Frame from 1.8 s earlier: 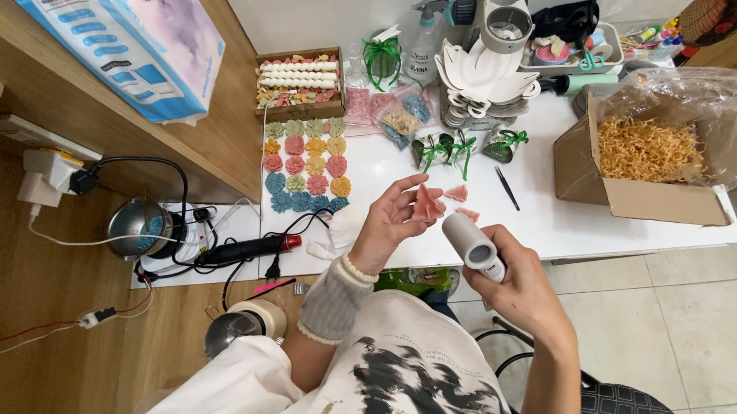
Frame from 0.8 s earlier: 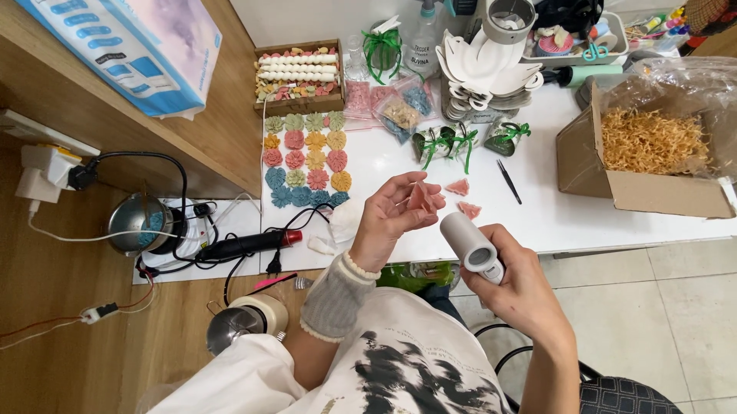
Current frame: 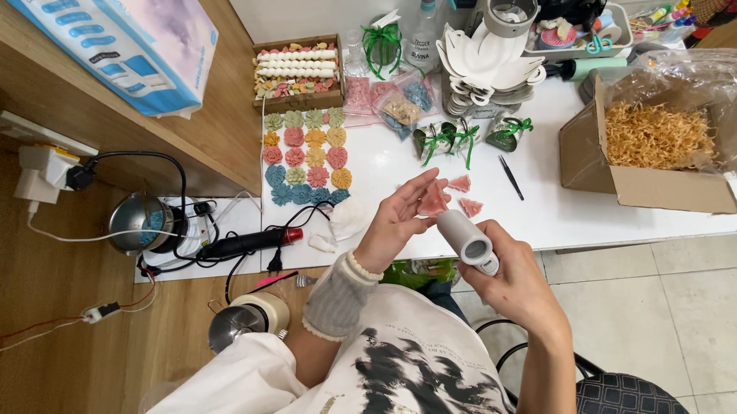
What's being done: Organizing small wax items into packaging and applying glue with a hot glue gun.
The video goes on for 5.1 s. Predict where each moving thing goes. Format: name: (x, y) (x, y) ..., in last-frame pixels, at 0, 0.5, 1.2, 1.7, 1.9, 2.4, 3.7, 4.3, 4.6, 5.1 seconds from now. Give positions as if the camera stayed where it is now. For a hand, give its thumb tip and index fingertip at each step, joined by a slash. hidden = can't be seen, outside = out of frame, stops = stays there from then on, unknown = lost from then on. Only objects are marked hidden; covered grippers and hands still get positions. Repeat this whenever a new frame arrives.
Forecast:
left hand: (424, 227)/(434, 171) (425, 229)/(437, 174) (431, 210)/(436, 187) (407, 184)/(443, 177) (407, 184)/(441, 177) (407, 184)/(438, 173) (403, 177)/(436, 182) (408, 182)/(444, 182) (423, 225)/(429, 181) (405, 181)/(439, 186)

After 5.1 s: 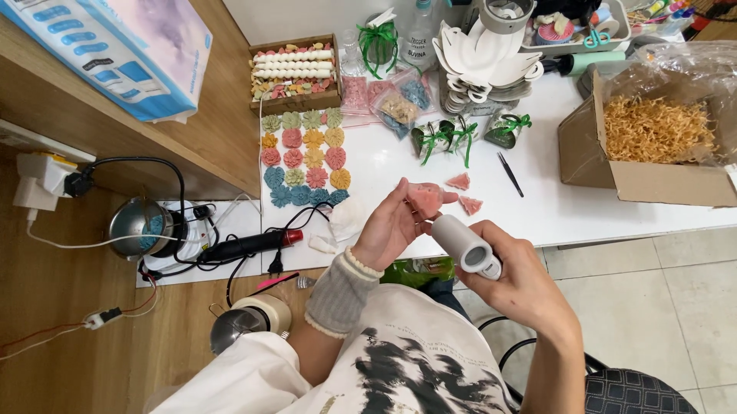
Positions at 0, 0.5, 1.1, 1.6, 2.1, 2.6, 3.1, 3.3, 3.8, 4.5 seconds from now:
right hand: (460, 271)/(463, 247) (456, 271)/(459, 248) (456, 268)/(461, 245) (451, 265)/(459, 246) (452, 269)/(454, 247) (456, 265)/(459, 242) (450, 265)/(453, 232) (453, 268)/(452, 234) (459, 267)/(460, 237) (459, 267)/(460, 239)

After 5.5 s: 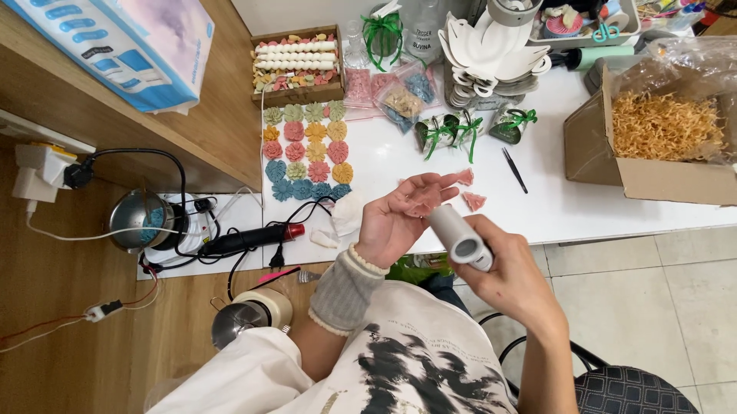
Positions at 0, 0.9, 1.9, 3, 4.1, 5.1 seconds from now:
white handheld heat gun: (459, 238) (459, 242) (453, 257) (471, 235) stops
pink triangular wax piece: (424, 201) (425, 204) (423, 210) (440, 197) stops
left hand: (415, 201)/(436, 182) (416, 182)/(447, 180) (420, 186)/(441, 199) (421, 185)/(449, 175) (424, 187)/(451, 177) (423, 183)/(458, 181)
right hand: (452, 262)/(456, 235) (453, 268)/(453, 241) (459, 280)/(454, 255) (462, 260)/(465, 233) stops

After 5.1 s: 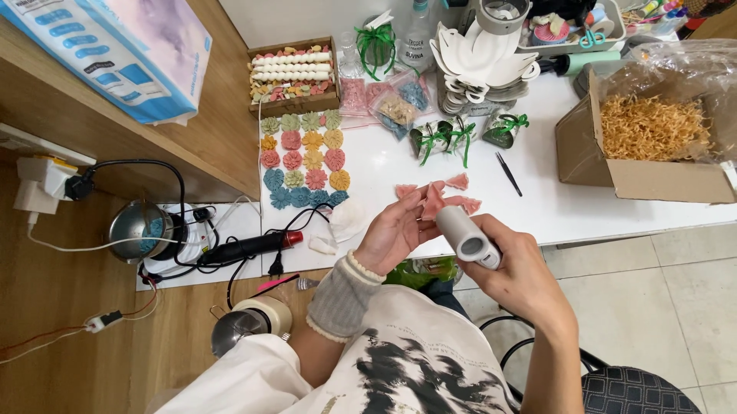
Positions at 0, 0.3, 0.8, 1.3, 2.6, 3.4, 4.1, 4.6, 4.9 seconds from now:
white handheld heat gun: (466, 237) (475, 229) (474, 223) (471, 231) (464, 251) (470, 251) (479, 246) stops
pink triangular wax piece: (432, 204) (435, 205) (433, 195) (430, 196) (432, 232) hidden hidden hidden hidden
pink triangular wax piece: hidden hidden hidden hidden (422, 204) (421, 203) (446, 209) stops
left hand: (417, 188)/(452, 185) (425, 195)/(454, 180) (419, 193)/(428, 191) (414, 190)/(426, 191) (429, 229)/(431, 224) (437, 212)/(415, 196) (447, 224)/(447, 171) (443, 233)/(456, 170) (440, 235)/(454, 171)
right hand: (462, 265)/(462, 236) (460, 259)/(467, 232) (463, 248)/(468, 221) (464, 254)/(464, 218) (460, 274)/(461, 257) (464, 269)/(466, 254) (474, 267)/(476, 247) (479, 272)/(476, 243) (482, 276)/(478, 245)

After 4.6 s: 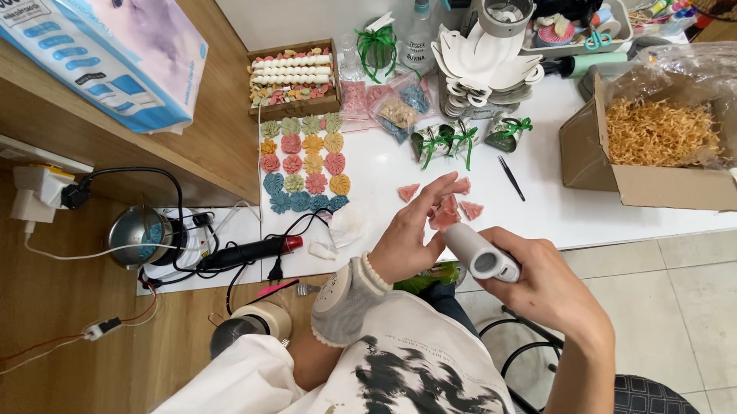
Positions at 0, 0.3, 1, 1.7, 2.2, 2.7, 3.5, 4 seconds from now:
white handheld heat gun: (479, 253) (481, 251) (490, 248) (499, 233) (493, 233) (490, 234) (496, 232) (510, 226)
left hand: (442, 235)/(454, 172) (439, 236)/(452, 173) (448, 242)/(452, 173) (448, 239)/(455, 176) (444, 238)/(452, 177) (442, 238)/(451, 177) (461, 244)/(449, 184) (461, 235)/(457, 201)
right hand: (478, 275)/(476, 244) (481, 279)/(477, 247) (484, 270)/(484, 242) (490, 264)/(491, 244) (486, 265)/(485, 242) (481, 266)/(480, 239) (485, 261)/(486, 236) (493, 251)/(502, 234)

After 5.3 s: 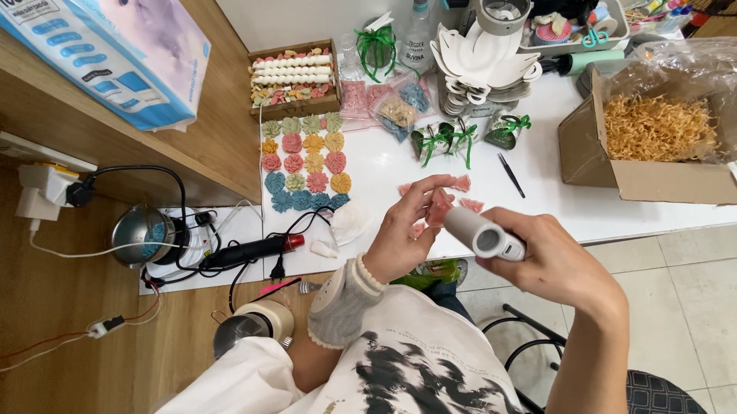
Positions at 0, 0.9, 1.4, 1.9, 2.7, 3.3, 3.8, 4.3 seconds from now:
white handheld heat gun: (483, 235) (490, 234) (491, 233) (493, 232) (489, 229) (490, 215) (491, 219) (485, 208)
left hand: (445, 214)/(454, 181) (447, 233)/(462, 185) (449, 230)/(464, 186) (452, 232)/(464, 185) (449, 233)/(460, 187) (448, 232)/(459, 185) (448, 232)/(457, 189) (446, 224)/(445, 177)
right hand: (483, 261)/(478, 234) (501, 258)/(493, 226) (504, 257)/(495, 224) (505, 254)/(497, 224) (506, 256)/(496, 226) (501, 247)/(494, 217) (501, 248)/(497, 218) (490, 239)/(483, 207)

